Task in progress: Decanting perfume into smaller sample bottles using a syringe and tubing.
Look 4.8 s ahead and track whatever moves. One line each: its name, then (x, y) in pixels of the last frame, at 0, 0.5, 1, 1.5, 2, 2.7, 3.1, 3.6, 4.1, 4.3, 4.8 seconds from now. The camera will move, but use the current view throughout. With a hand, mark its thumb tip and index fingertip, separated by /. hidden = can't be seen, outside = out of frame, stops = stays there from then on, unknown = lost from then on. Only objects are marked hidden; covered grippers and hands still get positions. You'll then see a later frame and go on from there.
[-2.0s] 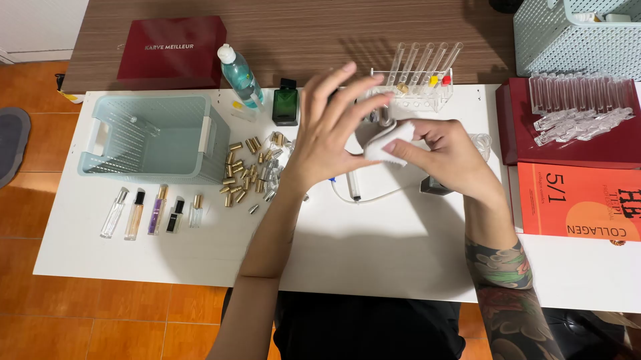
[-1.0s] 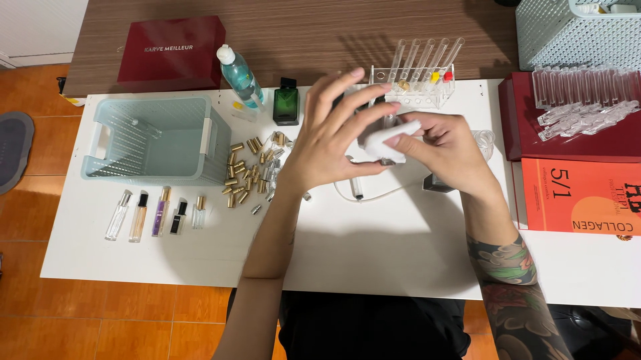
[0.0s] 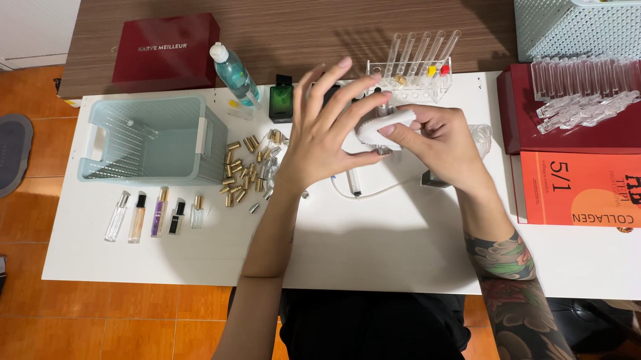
small clear glass perfume bottle with silver cap: (385, 126) (378, 128) (374, 126) (381, 131) (373, 129) (377, 136) (378, 139) (382, 153) (379, 143) stops
white cloth wipe: (384, 127) (401, 119) (386, 130) (381, 124) (372, 128) (379, 132) (380, 138) (383, 146) (381, 131) (386, 131) (381, 144)
left hand: (382, 156)/(383, 98) (392, 159)/(379, 93) (388, 160)/(377, 90) (383, 155)/(380, 99) (376, 156)/(370, 97) (381, 165)/(377, 106) (380, 171)/(383, 111) (389, 178)/(384, 119) (378, 164)/(380, 109) (389, 167)/(389, 112) (397, 173)/(378, 107)
right hand: (387, 131)/(382, 124) (417, 113)/(411, 137) (394, 125)/(377, 120) (385, 121)/(380, 116) (379, 136)/(372, 128) (383, 133)/(381, 129) (380, 140)/(377, 133) (396, 132)/(375, 143) (377, 133)/(379, 137) (381, 130)/(385, 126) (389, 129)/(368, 143)

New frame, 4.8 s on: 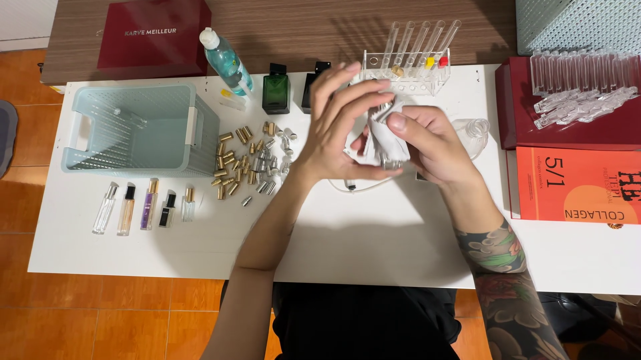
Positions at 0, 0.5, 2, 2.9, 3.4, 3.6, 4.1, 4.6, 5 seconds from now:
small clear glass perfume bottle with silver cap: (386, 136) (395, 128) (400, 139) (395, 131) (387, 133) (386, 125) (392, 141) (387, 128) (396, 141)
white cloth wipe: (387, 134) (392, 127) (399, 134) (397, 119) (395, 123) (387, 118) (394, 132) (387, 118) (394, 126)
left hand: (402, 165)/(385, 94) (411, 156)/(387, 93) (412, 164)/(394, 102) (400, 150)/(388, 100) (395, 162)/(391, 96) (391, 150)/(384, 92) (400, 169)/(389, 106) (393, 154)/(387, 89) (404, 164)/(390, 106)
right hand: (396, 119)/(373, 133) (392, 117)/(378, 120) (403, 113)/(381, 123) (389, 115)/(394, 119) (406, 110)/(376, 121) (389, 117)/(379, 117) (399, 115)/(374, 125) (388, 118)/(375, 119) (391, 122)/(374, 127)

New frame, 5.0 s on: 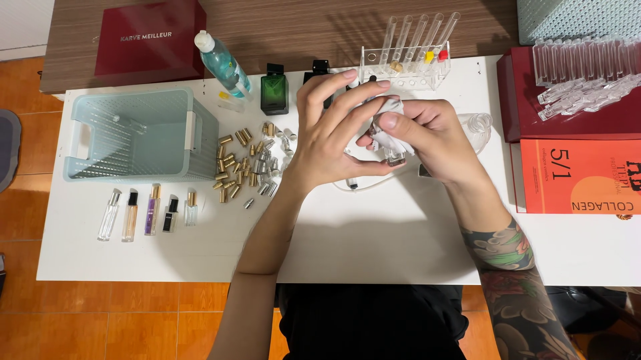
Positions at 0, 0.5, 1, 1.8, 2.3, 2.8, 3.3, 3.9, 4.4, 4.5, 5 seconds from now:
small clear glass perfume bottle with silver cap: (392, 137) (385, 127) (380, 119) (386, 127) (382, 123) (371, 120) (364, 123) (376, 123) (382, 123) stops
white cloth wipe: (390, 122) (387, 111) (381, 117) (386, 124) (386, 128) (382, 126) (378, 131) (382, 121) (386, 121) (385, 121) (386, 115)
left hand: (401, 160)/(384, 102) (395, 150)/(379, 89) (384, 144)/(378, 89) (398, 153)/(385, 91) (381, 153)/(382, 91) (372, 154)/(378, 84) (365, 157)/(371, 88) (381, 152)/(378, 85) (397, 157)/(383, 82) (392, 151)/(383, 78) (392, 152)/(386, 83)
right hand: (386, 118)/(369, 124) (392, 111)/(380, 117) (396, 104)/(382, 105) (397, 101)/(377, 109) (385, 118)/(377, 121) (382, 116)/(380, 123) (380, 122)/(378, 131) (380, 123)/(379, 121) (402, 101)/(376, 115) (400, 110)/(393, 132) (399, 94)/(378, 110)

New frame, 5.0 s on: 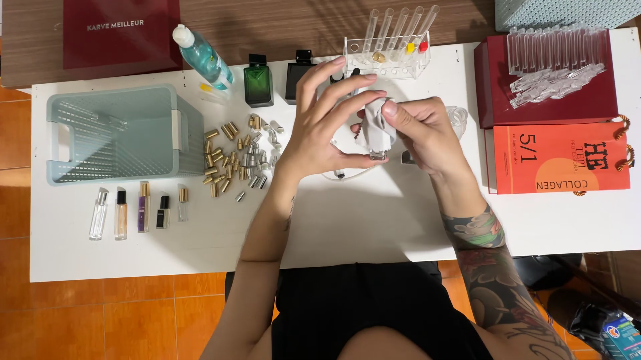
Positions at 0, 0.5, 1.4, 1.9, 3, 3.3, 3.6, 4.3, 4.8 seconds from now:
small clear glass perfume bottle with silver cap: (377, 130) (355, 111) (372, 132) (372, 135) (378, 141) (379, 130) (382, 134) (380, 143) (376, 137)
white cloth wipe: (378, 124) (362, 113) (374, 116) (388, 82) (379, 116) (377, 113) (381, 117) (381, 124) (381, 116)
left hand: (384, 158)/(378, 95) (363, 134)/(354, 84) (376, 161)/(365, 108) (379, 170)/(375, 100) (383, 166)/(377, 108) (380, 153)/(383, 99) (385, 163)/(387, 104) (388, 167)/(379, 109) (382, 162)/(375, 104)
right hand: (390, 106)/(370, 119) (364, 129)/(362, 113) (371, 119)/(363, 113) (392, 94)/(380, 101) (385, 115)/(362, 116) (380, 125)/(373, 123) (385, 118)/(368, 118) (385, 115)/(365, 127) (378, 122)/(366, 119)

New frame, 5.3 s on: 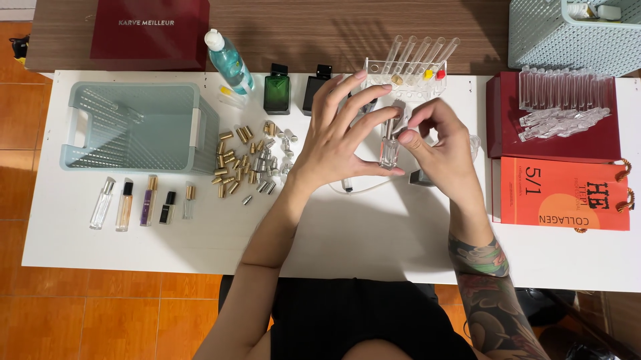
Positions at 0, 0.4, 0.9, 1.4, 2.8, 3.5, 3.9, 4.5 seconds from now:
white cloth wipe: (403, 123) (404, 121) (386, 125) (386, 129) (393, 126) (395, 122) (387, 130) (392, 125)
left hand: (405, 172)/(394, 112) (402, 174)/(393, 111) (403, 171)/(392, 112) (400, 180)/(400, 110) (398, 173)/(399, 109) (395, 172)/(391, 115) (393, 177)/(388, 118) (396, 174)/(384, 121)
right hand: (395, 134)/(411, 126) (420, 124)/(401, 123) (404, 127)/(377, 127) (395, 136)/(382, 133) (396, 128)/(380, 131) (390, 132)/(386, 138) (395, 129)/(375, 138) (385, 132)/(381, 129)

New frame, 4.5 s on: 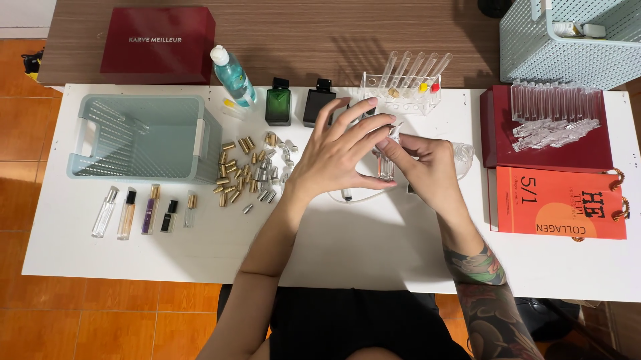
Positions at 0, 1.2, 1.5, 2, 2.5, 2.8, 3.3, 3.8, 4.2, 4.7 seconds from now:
small clear glass perfume bottle with silver cap: (386, 156) (392, 164) (389, 162) (386, 160) (382, 156) (382, 160) (384, 161) (386, 162) (384, 163) (393, 183)
white cloth wipe: (391, 136) (399, 143) (394, 143) (392, 140) (390, 137) (390, 143) (395, 139) (390, 143) (391, 143) (404, 161)
left hand: (396, 182)/(383, 132) (402, 191)/(396, 128) (401, 189)/(394, 128) (394, 187)/(391, 127) (387, 187)/(389, 126) (388, 188)/(391, 130) (391, 190)/(393, 131) (394, 188)/(392, 130) (392, 188)/(390, 133) (395, 212)/(402, 150)
right hand: (384, 142)/(380, 140) (403, 148)/(394, 149) (398, 152)/(387, 153) (393, 150)/(380, 145) (391, 146)/(377, 143) (389, 150)/(379, 139) (393, 147)/(382, 138) (392, 148)/(378, 148) (388, 151)/(381, 147) (402, 160)/(384, 159)

